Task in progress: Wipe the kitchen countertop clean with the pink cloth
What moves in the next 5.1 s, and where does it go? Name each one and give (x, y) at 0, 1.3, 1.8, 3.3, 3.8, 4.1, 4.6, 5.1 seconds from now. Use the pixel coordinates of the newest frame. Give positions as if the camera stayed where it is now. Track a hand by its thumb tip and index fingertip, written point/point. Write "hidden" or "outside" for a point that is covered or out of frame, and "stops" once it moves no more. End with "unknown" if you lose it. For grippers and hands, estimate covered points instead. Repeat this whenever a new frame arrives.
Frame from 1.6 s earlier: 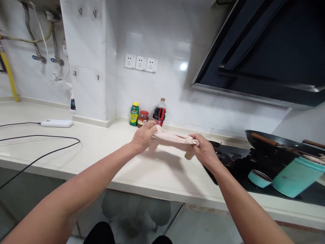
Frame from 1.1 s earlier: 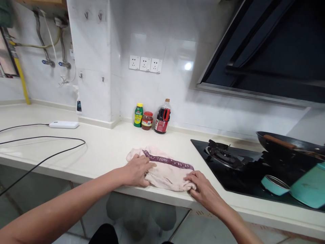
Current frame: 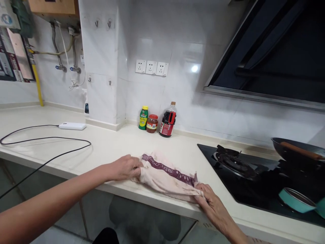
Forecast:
pink cloth: (166, 177) (173, 174) (161, 172) (229, 192) (232, 183) (238, 178) (277, 213) (241, 200)
left hand: (142, 167)/(142, 172) (136, 178)/(139, 173) (136, 178)/(139, 172) (135, 173)/(136, 169) (135, 172)/(136, 168) stops
right hand: (197, 194)/(194, 199) (192, 157)/(194, 150) (159, 186)/(159, 171) (236, 197)/(241, 197) (227, 179)/(235, 177) (238, 173)/(241, 172) (290, 222)/(284, 213) (244, 208)/(241, 203)

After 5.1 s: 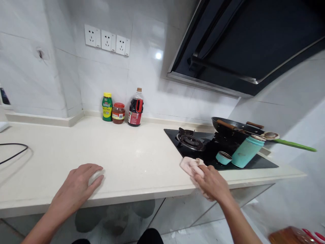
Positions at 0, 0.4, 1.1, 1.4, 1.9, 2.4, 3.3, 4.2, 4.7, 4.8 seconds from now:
pink cloth: (195, 171) (154, 177) (239, 179) (208, 179) (173, 173) (175, 164) (144, 131) (133, 151) (124, 169) (125, 180)
left hand: (101, 177)/(102, 171) (99, 177)/(99, 171) (101, 177)/(100, 171) (102, 177)/(102, 171) (98, 179)/(101, 174) (101, 169)/(102, 157) (101, 160)/(102, 154) (92, 150)/(95, 149) (91, 148)/(91, 151) (90, 148)/(91, 151)
right hand: (197, 177)/(195, 173) (167, 186)/(155, 173) (246, 182)/(239, 176) (212, 185)/(205, 180) (175, 165)/(171, 158) (174, 173)/(176, 160) (139, 135)/(140, 129) unknown

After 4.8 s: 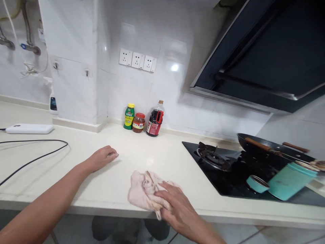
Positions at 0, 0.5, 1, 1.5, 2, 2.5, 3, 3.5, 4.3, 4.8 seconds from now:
pink cloth: (150, 192) (240, 215) (202, 184) (197, 185) (181, 162) (206, 203) (130, 192) (162, 193) (168, 150) (128, 140)
left hand: (119, 155)/(117, 157) (120, 155)/(118, 158) (118, 155)/(117, 157) (119, 156)/(118, 158) (119, 156)/(117, 158) (119, 158)/(118, 159) (118, 155)/(117, 156) (118, 156)/(117, 158) (118, 152)/(118, 152) (112, 151)/(113, 154)
right hand: (165, 212)/(156, 197) (251, 224)/(251, 215) (215, 179)/(211, 181) (199, 193)/(197, 179) (182, 166)/(184, 159) (207, 209)/(206, 193) (117, 210)/(120, 180) (163, 202)/(162, 183) (165, 147)/(168, 144) (122, 140)/(127, 134)

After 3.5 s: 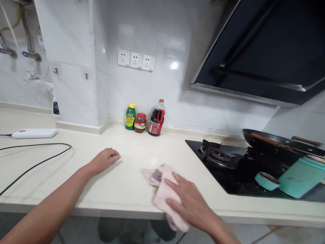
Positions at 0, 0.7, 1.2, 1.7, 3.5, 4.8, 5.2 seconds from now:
pink cloth: (167, 192) (170, 149) (131, 140) (93, 169) (123, 176) hidden (103, 192)
left hand: (120, 156)/(119, 158) (120, 153)/(120, 153) (114, 151)/(115, 154) (105, 143)/(106, 145) (118, 155)/(119, 156) (112, 145)/(112, 150) (108, 145)/(107, 152)
right hand: (167, 202)/(166, 182) (168, 146)/(171, 142) (124, 140)/(129, 134) (90, 170)/(83, 160) (131, 189)/(116, 178) unknown

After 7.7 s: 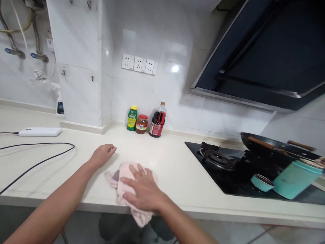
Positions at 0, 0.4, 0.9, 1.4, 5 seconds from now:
pink cloth: (131, 190) (167, 190) (185, 192) (122, 208) (120, 134)
left hand: (116, 149)/(115, 153) (117, 150)/(115, 154) (121, 149)/(121, 153) (136, 188)/(135, 166) (129, 132)/(122, 128)
right hand: (125, 196)/(123, 179) (171, 192)/(167, 180) (182, 194)/(183, 184) (129, 186)/(125, 175) unknown

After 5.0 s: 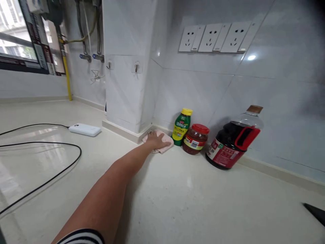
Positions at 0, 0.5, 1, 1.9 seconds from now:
pink cloth: (159, 142) (188, 176) outside (128, 220)
left hand: (173, 143)/(163, 134) (215, 192)/(202, 170) outside/(229, 243) (154, 243)/(146, 196)

